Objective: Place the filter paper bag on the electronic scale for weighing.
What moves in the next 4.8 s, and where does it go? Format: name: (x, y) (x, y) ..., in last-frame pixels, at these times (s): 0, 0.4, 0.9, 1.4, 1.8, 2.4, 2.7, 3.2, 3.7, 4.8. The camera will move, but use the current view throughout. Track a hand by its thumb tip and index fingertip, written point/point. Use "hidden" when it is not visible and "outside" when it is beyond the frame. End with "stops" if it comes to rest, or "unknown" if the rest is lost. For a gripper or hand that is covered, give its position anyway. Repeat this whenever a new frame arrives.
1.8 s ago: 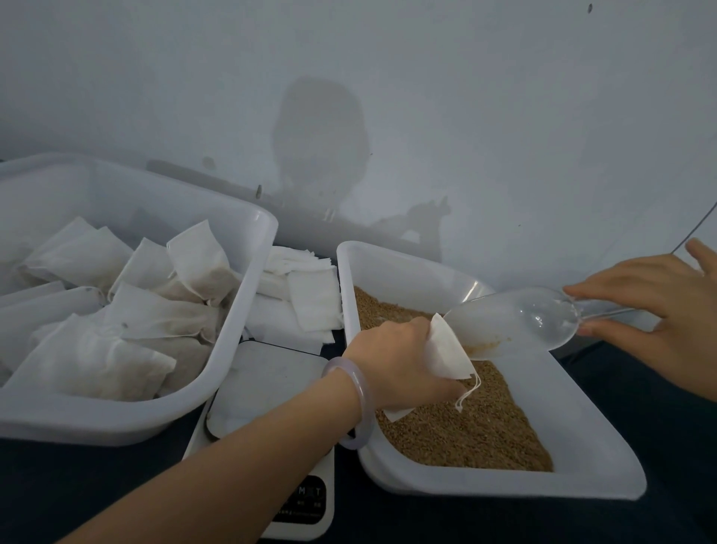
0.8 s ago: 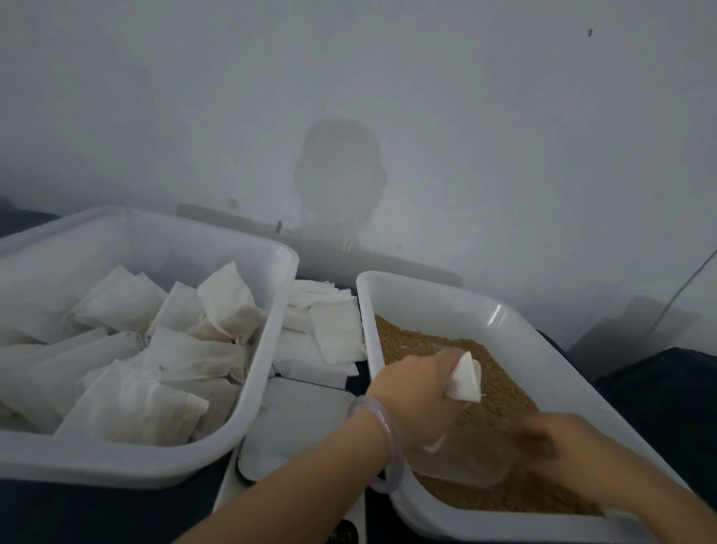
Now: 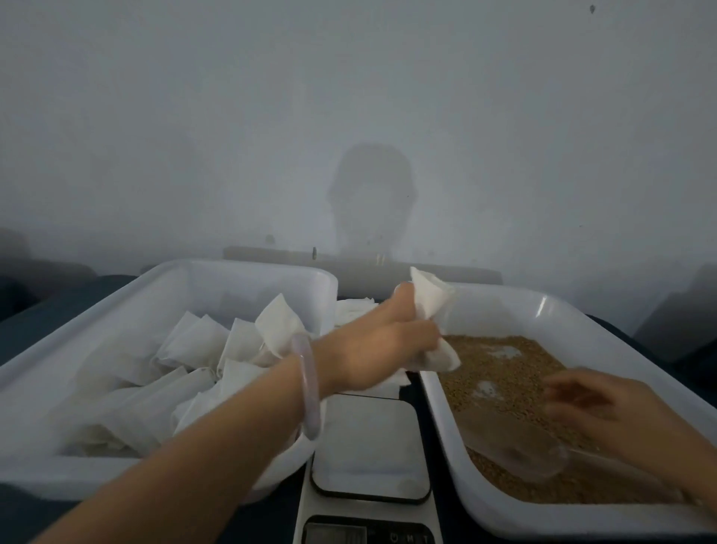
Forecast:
white filter paper bag: (434, 320) (370, 348) (367, 385) (373, 416) (371, 435) (372, 416) (368, 417) (368, 418) (368, 418) (369, 424)
left hand: (442, 334)/(435, 325) (379, 353)/(371, 344) (367, 379)/(363, 372) (372, 415)/(375, 406) (370, 421)/(379, 425) (375, 419)/(387, 392) (373, 410)/(384, 386) stops
right hand: (550, 417)/(535, 389) (360, 410)/(357, 365) (383, 391)/(393, 391) (373, 433)/(400, 431) (376, 420)/(378, 432) (370, 442)/(366, 389) (369, 425)/(365, 378) (369, 430)/(366, 380) (369, 430)/(366, 385) (369, 433)/(366, 394)

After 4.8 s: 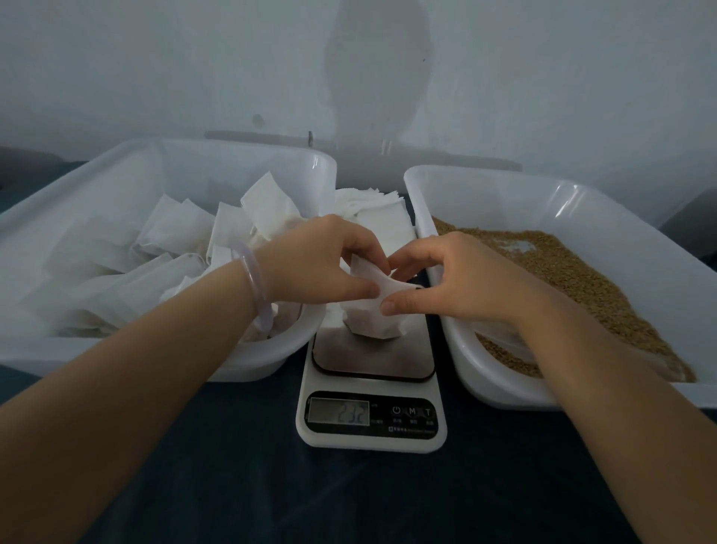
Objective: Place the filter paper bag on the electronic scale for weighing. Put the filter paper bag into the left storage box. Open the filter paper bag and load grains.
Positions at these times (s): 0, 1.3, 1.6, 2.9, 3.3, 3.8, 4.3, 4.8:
white filter paper bag: (376, 303) (370, 244) (224, 142) (183, 229) (171, 225) stops
white filter paper bag: hidden hidden hidden hidden hidden hidden (380, 219) (403, 208)
left hand: (377, 290)/(393, 274) (363, 237)/(345, 239) (223, 141)/(212, 137) (164, 215)/(162, 221) (177, 151)/(165, 138) (353, 203)/(358, 196) (347, 197)/(354, 191) (413, 273)/(420, 176)
right hand: (378, 312)/(373, 275) (383, 246)/(393, 251) (389, 243)/(388, 246) (391, 242)/(387, 247) (394, 241)/(389, 245) (389, 235)/(397, 241) (378, 240)/(374, 237) (423, 192)/(403, 210)

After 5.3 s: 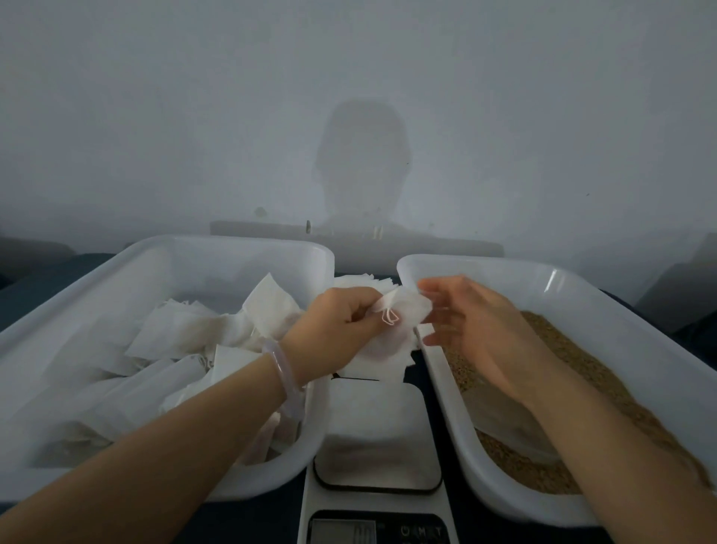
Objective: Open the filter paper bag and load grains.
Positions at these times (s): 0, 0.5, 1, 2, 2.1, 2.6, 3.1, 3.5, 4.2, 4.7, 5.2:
clear plastic scoop: (518, 424) (518, 424) (518, 424) (518, 424) (518, 424) (518, 424) (518, 424) (518, 424) (531, 318) (463, 324) (538, 342)
white filter paper bag: (392, 323) (395, 338) (404, 339) (406, 342) (401, 338) (399, 345) (399, 354) (395, 343) (395, 346) stops
left hand: (398, 313)/(367, 335) (401, 341)/(387, 337) (407, 342)/(386, 334) (406, 368)/(385, 337) (411, 380)/(394, 318) (395, 367)/(385, 327) (409, 366)/(395, 330) (416, 364)/(393, 326) (418, 367)/(393, 335) stops
right hand: (432, 283)/(412, 292) (417, 310)/(401, 336) (401, 334)/(390, 335) (405, 346)/(398, 318) (404, 348)/(399, 315) (407, 358)/(391, 322) (396, 369)/(382, 338) (566, 437)/(547, 398) (556, 357)/(540, 345) (484, 345)/(478, 344) (569, 363)/(563, 352)

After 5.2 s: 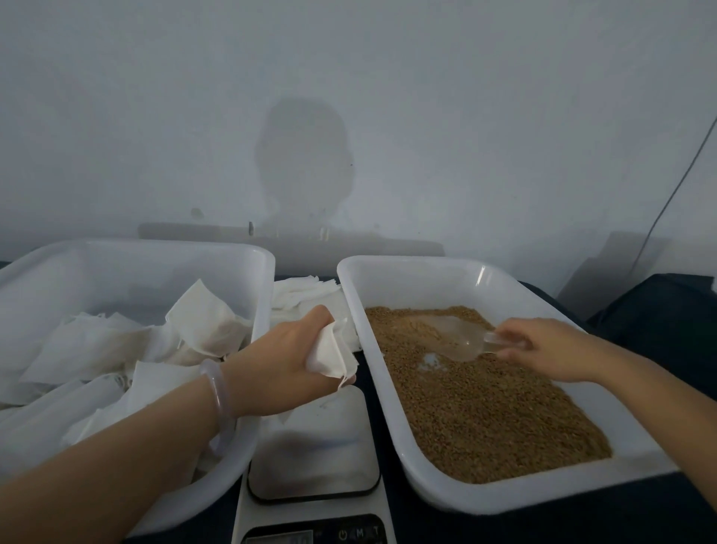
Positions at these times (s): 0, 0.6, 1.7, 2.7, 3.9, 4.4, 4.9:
clear plastic scoop: (459, 338) (512, 388) (593, 355) (533, 351) (525, 334) (540, 359) (474, 414)
white filter paper bag: (332, 353) (402, 331) (460, 348) (455, 393) (456, 382) (455, 381) (455, 387)
left hand: (353, 371)/(331, 340) (438, 350)/(401, 316) (508, 375)/(461, 325) (511, 407)/(466, 401) (514, 384)/(455, 339) (469, 345)/(461, 350) (487, 325)/(458, 368)
right hand: (497, 353)/(492, 343) (561, 390)/(541, 371) (653, 357)/(608, 323) (566, 313)/(526, 291) (567, 292)/(530, 278) (586, 361)/(564, 341) (491, 415)/(486, 381)

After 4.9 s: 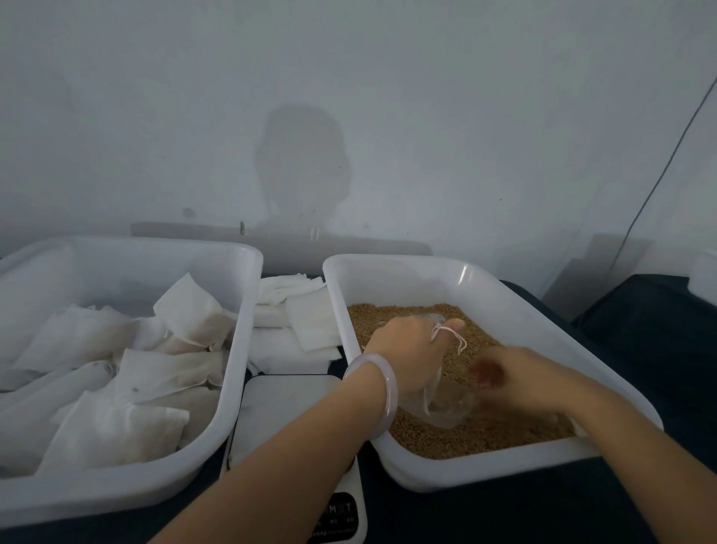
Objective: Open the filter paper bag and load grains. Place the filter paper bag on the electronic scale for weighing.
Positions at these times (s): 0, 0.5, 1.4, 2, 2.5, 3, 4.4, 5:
clear plastic scoop: (446, 402) (497, 408) stops
white filter paper bag: (426, 376) (365, 350) (285, 386) (295, 403) (295, 405) (295, 397) (295, 397) (299, 383)
left hand: (457, 317)/(430, 358) (409, 288)/(378, 339) (300, 383)/(288, 374) (306, 393)/(288, 385) (302, 394)/(284, 389) (308, 398)/(303, 365) (310, 407)/(305, 373) (300, 371)/(272, 381)
right hand: (462, 403)/(459, 371) (347, 343)/(332, 343) (309, 368)/(318, 394) (299, 388)/(291, 397) (297, 392)/(289, 397) (293, 403)/(290, 366) (293, 413)/(293, 365) (303, 382)/(302, 359)

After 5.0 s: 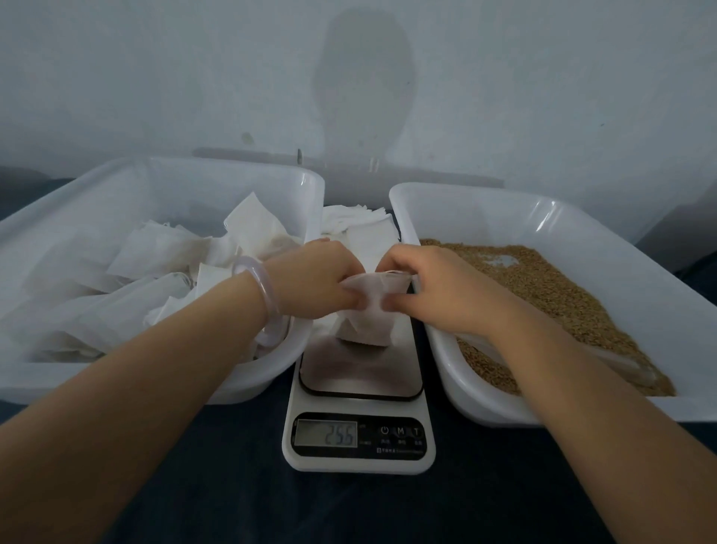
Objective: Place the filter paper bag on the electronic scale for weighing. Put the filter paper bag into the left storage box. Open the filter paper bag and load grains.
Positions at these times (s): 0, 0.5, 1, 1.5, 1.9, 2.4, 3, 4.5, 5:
clear plastic scoop: (599, 359) (599, 359) (599, 359) (599, 359) (599, 359) (599, 359) (494, 310) (515, 292) (564, 266)
white filter paper bag: (370, 307) (364, 299) (366, 307) (401, 276) (392, 256) (391, 251) (393, 259) (404, 256) (509, 257)
left hand: (369, 297)/(343, 303) (386, 286)/(347, 285) (378, 294)/(375, 293) (388, 309)/(396, 275) (402, 305)/(404, 284) (405, 309)/(399, 286) (405, 307)/(390, 281) (410, 304)/(407, 258) (494, 280)/(493, 254)
right hand: (375, 307)/(375, 283) (376, 262)/(385, 289) (374, 283)/(359, 283) (425, 254)/(409, 271) (411, 250)/(372, 230) (558, 349)/(541, 317) (528, 312)/(528, 303) (553, 309)/(546, 275) (583, 281)/(584, 258)

